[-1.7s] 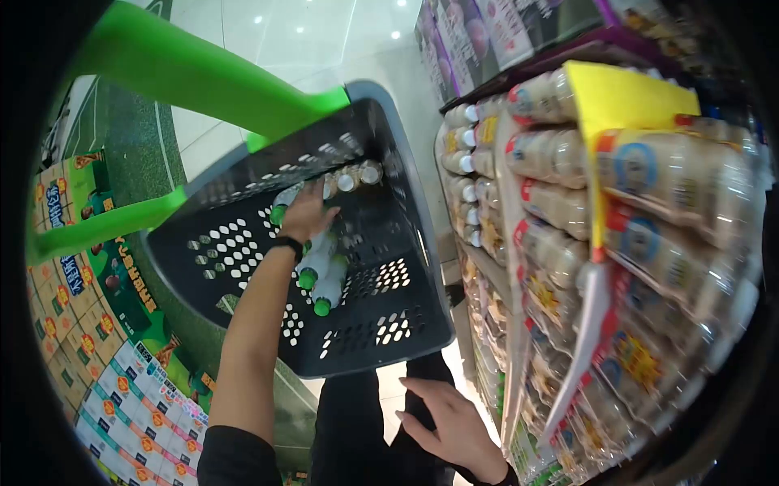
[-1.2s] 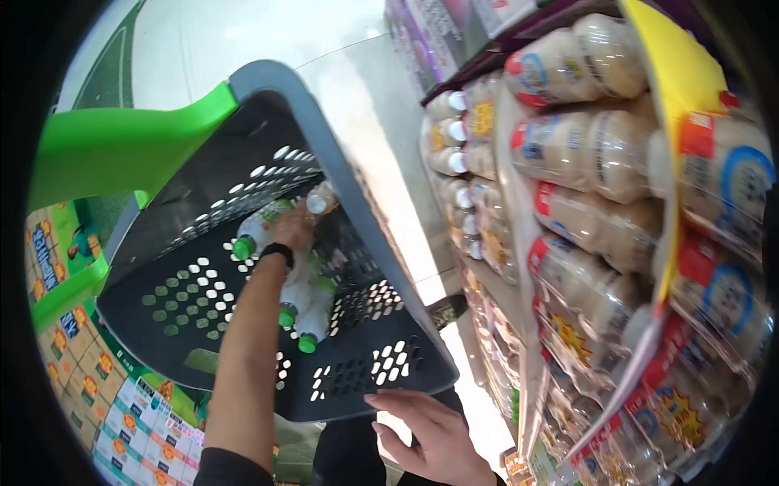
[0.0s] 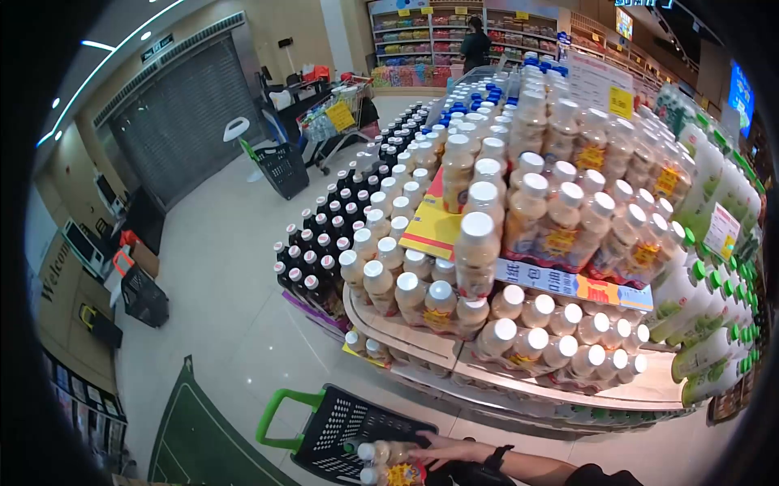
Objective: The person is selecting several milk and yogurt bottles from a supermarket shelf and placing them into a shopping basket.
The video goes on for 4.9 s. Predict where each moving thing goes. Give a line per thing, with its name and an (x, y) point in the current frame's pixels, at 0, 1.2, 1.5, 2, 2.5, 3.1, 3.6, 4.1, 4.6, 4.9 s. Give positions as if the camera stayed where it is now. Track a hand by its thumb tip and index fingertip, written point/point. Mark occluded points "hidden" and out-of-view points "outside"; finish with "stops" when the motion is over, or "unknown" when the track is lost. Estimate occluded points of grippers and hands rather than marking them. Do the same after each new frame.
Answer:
shrink-wrapped pack of beige yogurt bottles: (392, 465) (315, 330) (321, 232) (411, 202) (441, 210) (445, 216) (442, 218) stops
left hand: outside (278, 364)/(314, 328) (289, 272)/(304, 236) (407, 228)/(402, 206) (436, 240)/(419, 202) (435, 259)/(417, 198) (434, 259)/(415, 199) (390, 288)/(382, 223) (258, 345)/(246, 337) (282, 369)/(275, 367)
right hand: (412, 450)/(418, 436) (350, 349)/(355, 304) (329, 326)/(360, 256) (387, 261)/(433, 218) (405, 285)/(426, 255) (447, 276)/(489, 226) (443, 268)/(484, 223) (465, 295)/(507, 245) (530, 395)/(537, 386) (492, 440)/(498, 437)

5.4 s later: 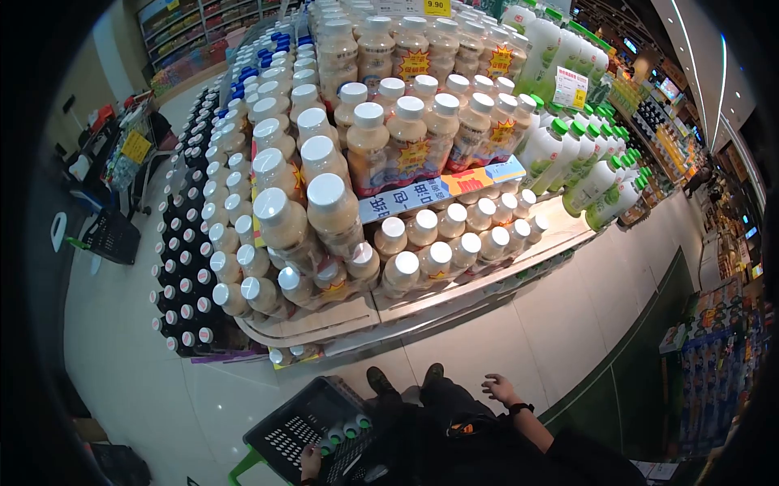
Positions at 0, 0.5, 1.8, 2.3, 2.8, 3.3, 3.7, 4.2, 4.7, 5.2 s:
gray shopping basket with green handle: (309, 433) (309, 433) (309, 433) (318, 432) (325, 434) (354, 427) (375, 423) (407, 416) (410, 418) (445, 423)
left hand: (318, 442)/(316, 440) (389, 483)/(386, 479) outside outside outside/(249, 484) (294, 485)/(282, 479) outside/(317, 482) (373, 482)/(353, 477) (363, 466)/(346, 471) (403, 466)/(382, 475)
right hand: (484, 381)/(484, 374) (513, 394)/(508, 387) outside/(410, 480) (453, 481)/(456, 473) outside outside outside outside (585, 441)/(582, 439) (593, 386)/(590, 381)

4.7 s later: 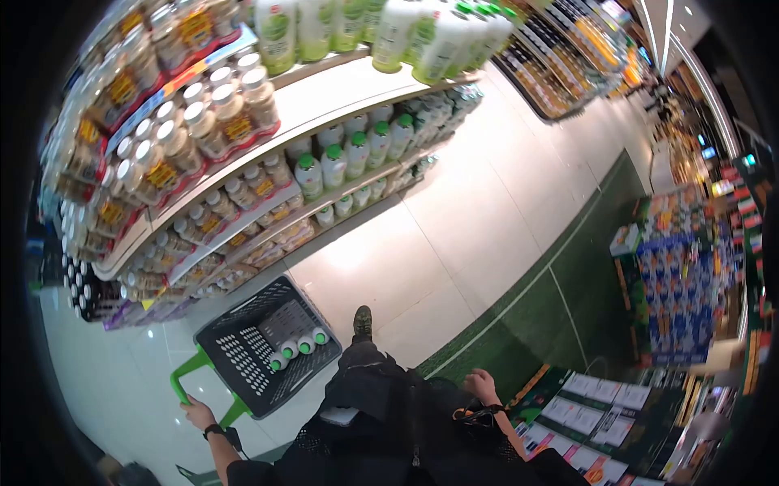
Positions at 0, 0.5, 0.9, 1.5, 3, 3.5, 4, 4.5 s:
gray shopping basket with green handle: (268, 345) (286, 347) (304, 339) (311, 309) stops
white coconut water bottle with green cap: (319, 337) (319, 337) (319, 337) (343, 313) (372, 245) (520, 38) (505, 0) outside
white coconut water bottle with green cap: (306, 345) (306, 345) (306, 345) (306, 345) (346, 255) (505, 11) outside outside
left hand: (187, 390)/(181, 398) (212, 390)/(200, 400) (243, 386)/(219, 400) (357, 317)/(356, 319) (362, 279)/(347, 279) (482, 31)/(465, 24) outside outside
right hand: (470, 371)/(470, 368) (454, 293)/(453, 286) (451, 239)/(447, 237) (362, 314)/(358, 312) (388, 261)/(378, 254) (518, 46)/(519, 35) outside outside

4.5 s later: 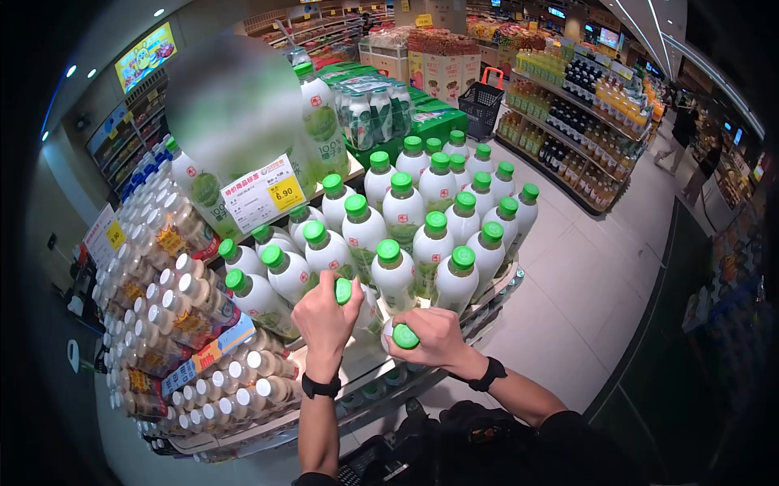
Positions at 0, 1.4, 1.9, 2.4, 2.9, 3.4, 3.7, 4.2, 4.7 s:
white coconut water bottle with green cap: (400, 335) (379, 302) (398, 294) (411, 295) (413, 306) (415, 309) (415, 309) (418, 313) (434, 323)
left hand: (356, 280)/(337, 282) (370, 323)/(352, 309) (374, 322)/(354, 308) (375, 325)/(353, 308) (378, 325)/(362, 323) (384, 330)/(366, 343) (411, 337)/(393, 331) (412, 339)/(394, 330) (404, 345)/(389, 337)
right hand: (390, 333)/(399, 322) (387, 342)/(406, 292) (400, 326)/(426, 289) (413, 325)/(437, 293) (417, 334)/(435, 332) (434, 323)/(435, 330) (439, 331)/(445, 335) (436, 324)/(457, 299) (416, 358)/(426, 351)

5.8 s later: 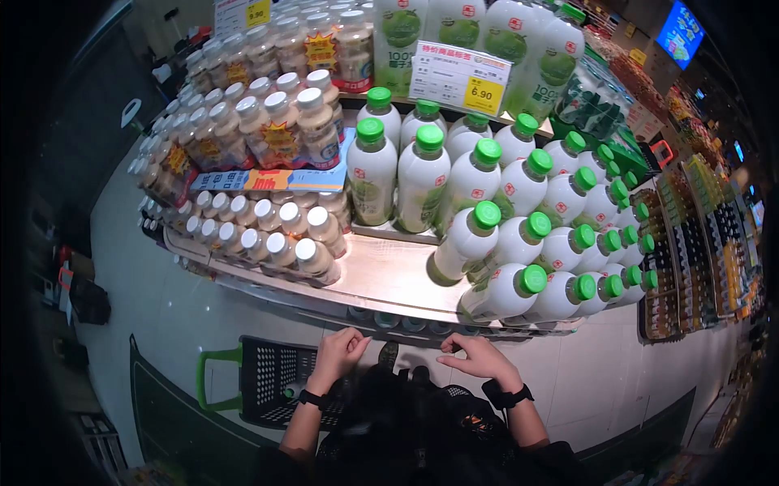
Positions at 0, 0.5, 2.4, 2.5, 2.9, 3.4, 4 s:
white coconut water bottle with green cap: hidden (283, 414) hidden hidden (486, 400) (448, 225) (426, 204)
left hand: (369, 335)/(359, 339) (339, 459)/(340, 466) unknown
right hand: (440, 358)/(447, 345) (368, 409)/(369, 398) unknown

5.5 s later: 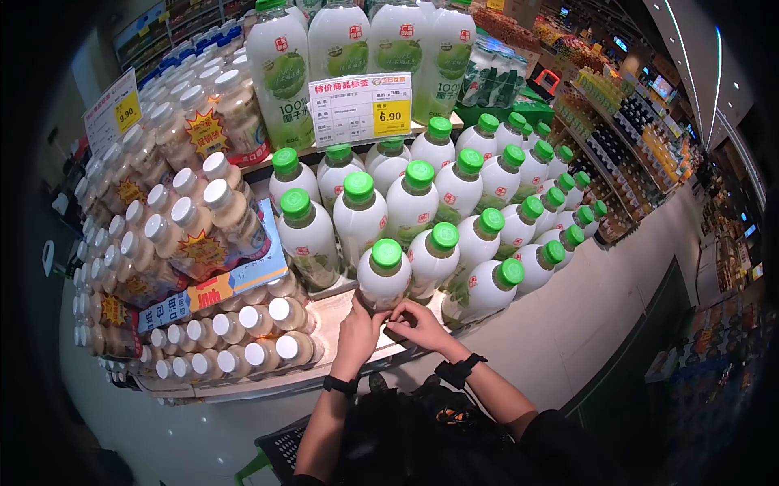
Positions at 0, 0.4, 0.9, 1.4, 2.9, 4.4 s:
white coconut water bottle with green cap: (343, 475) (343, 475) (343, 475) (343, 475) (318, 471) (405, 327)
left hand: (383, 310)/(359, 288) (383, 320)/(357, 297) (414, 403)/(405, 389) outside (331, 473)/(326, 477) (415, 329)/(390, 298)
right hand: (390, 323)/(395, 317) (394, 342)/(392, 333) (446, 392)/(437, 376) (443, 440)/(433, 431) (351, 470)/(335, 465) (397, 357)/(400, 305)

